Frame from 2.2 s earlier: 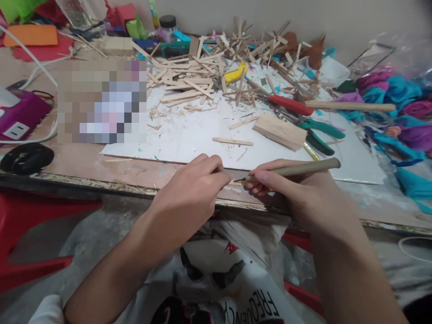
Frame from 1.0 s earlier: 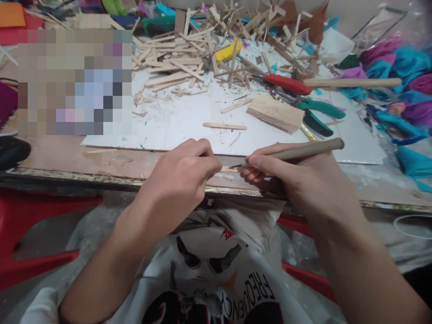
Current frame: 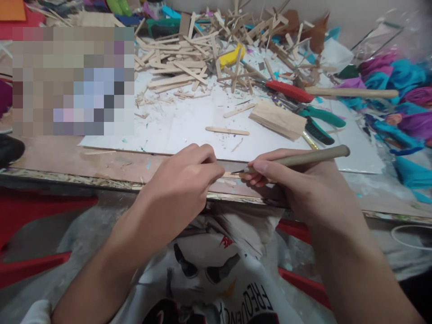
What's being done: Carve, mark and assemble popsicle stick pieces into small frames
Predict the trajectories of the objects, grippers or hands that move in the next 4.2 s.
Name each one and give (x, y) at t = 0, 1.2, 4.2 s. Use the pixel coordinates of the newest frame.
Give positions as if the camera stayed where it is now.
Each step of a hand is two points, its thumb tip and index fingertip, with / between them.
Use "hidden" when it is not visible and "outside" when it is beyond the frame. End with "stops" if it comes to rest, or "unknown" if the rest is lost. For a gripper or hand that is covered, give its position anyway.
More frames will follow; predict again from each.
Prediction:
craft knife with olive handle: (292, 161) (293, 164) (304, 162)
left hand: (209, 173)/(222, 181) (210, 174)/(222, 182) (210, 221)/(218, 203)
right hand: (251, 164)/(252, 166) (248, 166)/(253, 167) (263, 162)/(253, 155)

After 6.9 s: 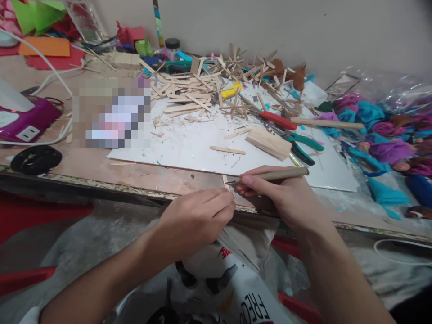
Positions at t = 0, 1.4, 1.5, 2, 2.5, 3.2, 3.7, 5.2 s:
craft knife with olive handle: (270, 176) (283, 187) (276, 197) (263, 199) (273, 179) (269, 180) (269, 181) (273, 184)
wooden popsicle stick: (227, 187) (236, 192) (236, 192) (221, 186) stops
left hand: (227, 212)/(232, 206) (216, 188)/(222, 193) (208, 182)/(211, 185) (212, 197)/(215, 199) (214, 211)/(217, 196) stops
right hand: (241, 177)/(242, 181) (252, 178)/(245, 174) (248, 189)/(238, 179) (245, 195)/(231, 186) (247, 178)/(244, 183) (241, 183)/(240, 183) (241, 182)/(240, 183) (241, 183)/(246, 186)

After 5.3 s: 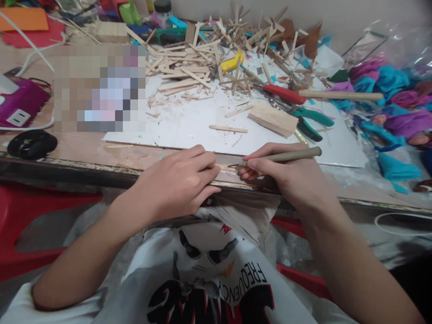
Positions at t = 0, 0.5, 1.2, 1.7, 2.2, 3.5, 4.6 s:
craft knife with olive handle: (275, 158) (278, 157) (277, 156) (279, 157) (279, 157) (267, 190) (273, 184)
right hand: (243, 160)/(248, 164) (244, 160)/(250, 164) (245, 157)/(248, 160) (246, 157)/(250, 161) (249, 159)/(248, 150) (241, 176)/(238, 176) (244, 172)/(242, 172)

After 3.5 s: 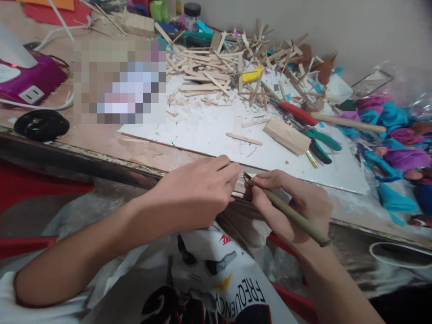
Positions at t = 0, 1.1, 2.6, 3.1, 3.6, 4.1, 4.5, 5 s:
craft knife with olive handle: (284, 208) (290, 202) (291, 175) (290, 175) (292, 179) (293, 179) (295, 179) (293, 176)
right hand: (256, 189)/(255, 189) (260, 186)/(259, 185) (255, 167)/(258, 177) (255, 167)/(257, 178) (254, 168)/(258, 181) (256, 170)/(261, 182) (257, 170)/(263, 179) (257, 167)/(261, 176)

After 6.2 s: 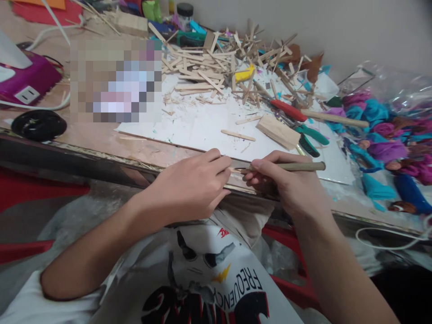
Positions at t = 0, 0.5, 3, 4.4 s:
craft knife with olive handle: (280, 167) (285, 168) (305, 168) (284, 164)
wooden popsicle stick: (234, 171) (235, 171) (243, 167) (238, 167)
right hand: (249, 162)/(255, 171) (254, 161)/(259, 172) (273, 156)/(268, 166) (255, 161)/(255, 169)

